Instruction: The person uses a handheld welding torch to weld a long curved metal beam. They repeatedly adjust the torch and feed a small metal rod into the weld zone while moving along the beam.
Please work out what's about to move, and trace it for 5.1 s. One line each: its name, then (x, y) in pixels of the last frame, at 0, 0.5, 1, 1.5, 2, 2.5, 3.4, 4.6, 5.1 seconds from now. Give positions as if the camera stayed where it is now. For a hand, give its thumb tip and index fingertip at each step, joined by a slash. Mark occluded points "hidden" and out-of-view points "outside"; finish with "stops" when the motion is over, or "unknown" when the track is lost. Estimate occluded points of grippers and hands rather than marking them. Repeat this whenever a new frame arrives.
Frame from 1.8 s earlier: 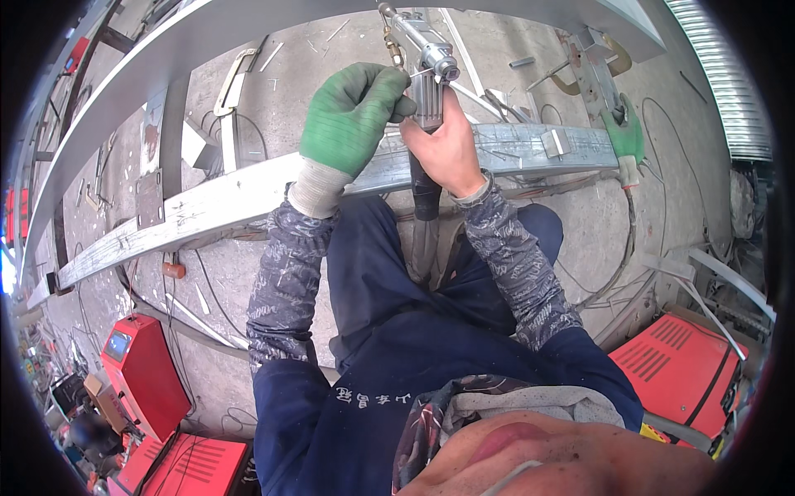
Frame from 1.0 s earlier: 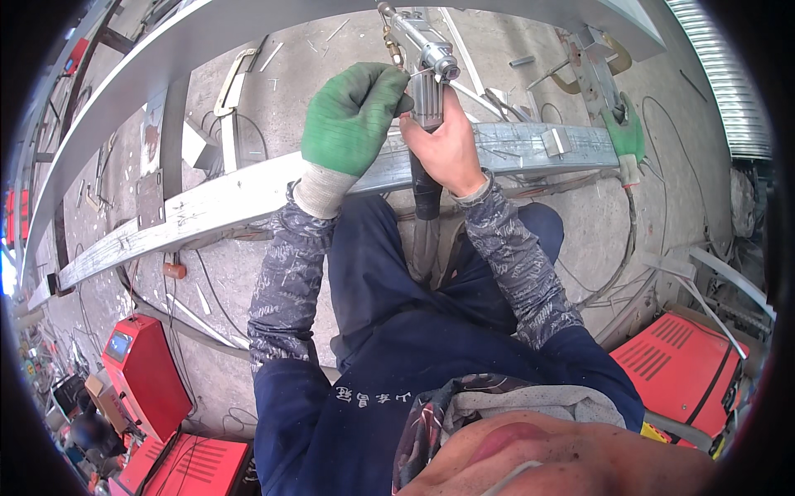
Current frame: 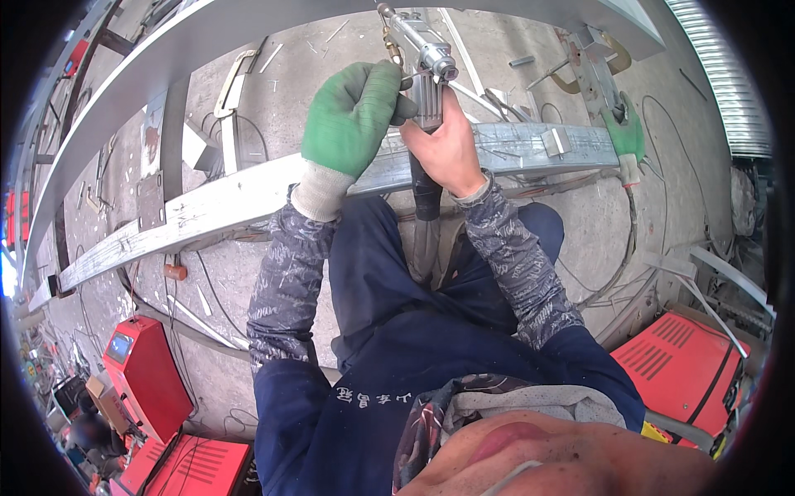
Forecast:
thin metal rod (hex key): (414, 76) (416, 75) (414, 76) (414, 76) (393, 71) (409, 69) stops
left hand: (396, 71)/(402, 82) (398, 70)/(406, 84) (391, 71)/(409, 88) (388, 69)/(411, 88) (373, 68)/(388, 82) (392, 65)/(401, 80) stops

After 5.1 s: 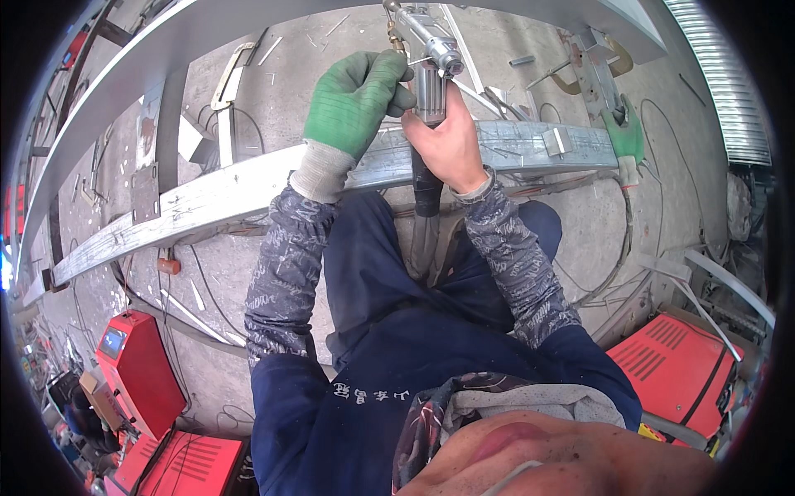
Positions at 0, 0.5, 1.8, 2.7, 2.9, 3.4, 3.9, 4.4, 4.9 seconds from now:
left hand: (402, 59)/(407, 73) (392, 59)/(394, 65) (387, 63)/(393, 68) (380, 58)/(395, 73) (379, 58)/(396, 73) (377, 57)/(396, 73) (384, 66)/(394, 82) (395, 62)/(404, 76) (395, 61)/(406, 74)

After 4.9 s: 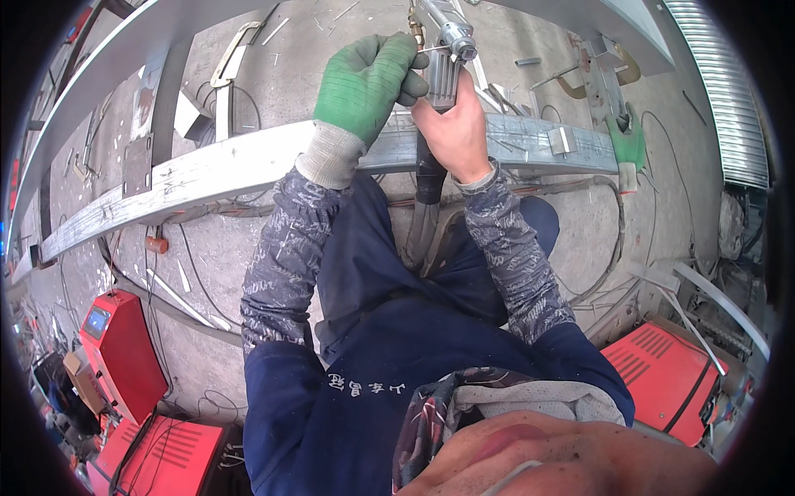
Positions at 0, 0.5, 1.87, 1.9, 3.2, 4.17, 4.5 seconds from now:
thin metal rod (hex key): (429, 50) (431, 49) (432, 50) (432, 50) (428, 52) (415, 95) hidden
left hand: (413, 42)/(421, 58) (409, 41)/(421, 57) (417, 43)/(420, 56) (417, 42)/(420, 57) (407, 45)/(420, 64) (391, 94)/(404, 102) (423, 111)/(434, 114)
right hand: (419, 99)/(435, 71) (417, 96)/(438, 67) (418, 96)/(437, 67) (418, 96)/(437, 66) (414, 98)/(438, 66) (419, 112)/(453, 78) (447, 128)/(456, 96)

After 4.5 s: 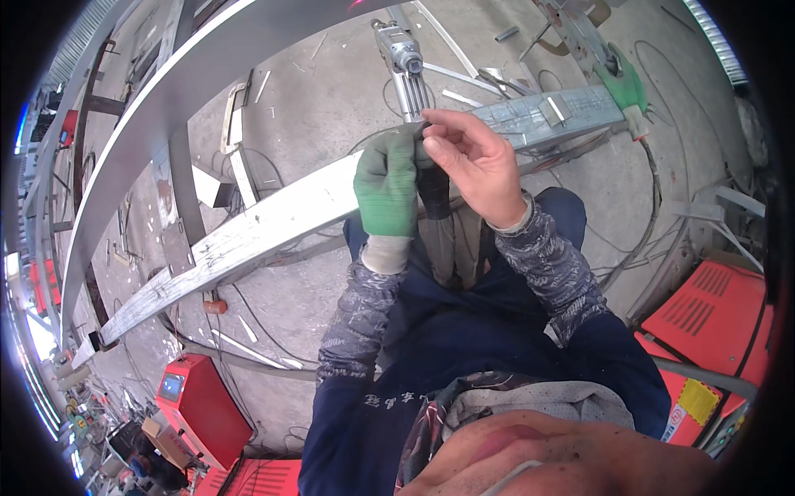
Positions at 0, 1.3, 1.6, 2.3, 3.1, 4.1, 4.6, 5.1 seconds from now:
silver handheld welding torch: (409, 81) (391, 101) (394, 99) (398, 94) (407, 90) stops
thin metal rod (hex key): hidden (428, 46) (403, 44) (394, 46) (398, 46) stops
left hand: (402, 137)/(415, 135) (431, 129)/(410, 120) (432, 128)/(411, 120) (433, 126)/(410, 121) (440, 124)/(414, 115) (445, 126)/(409, 104) (443, 126)/(412, 108) (437, 124)/(417, 118)
right hand: (427, 147)/(427, 112) (453, 46)/(435, 35) (434, 42)/(427, 30) (411, 39)/(417, 27) (411, 35)/(407, 32) (396, 16)/(417, 16) (399, 15)/(421, 22) (398, 20)/(412, 23)

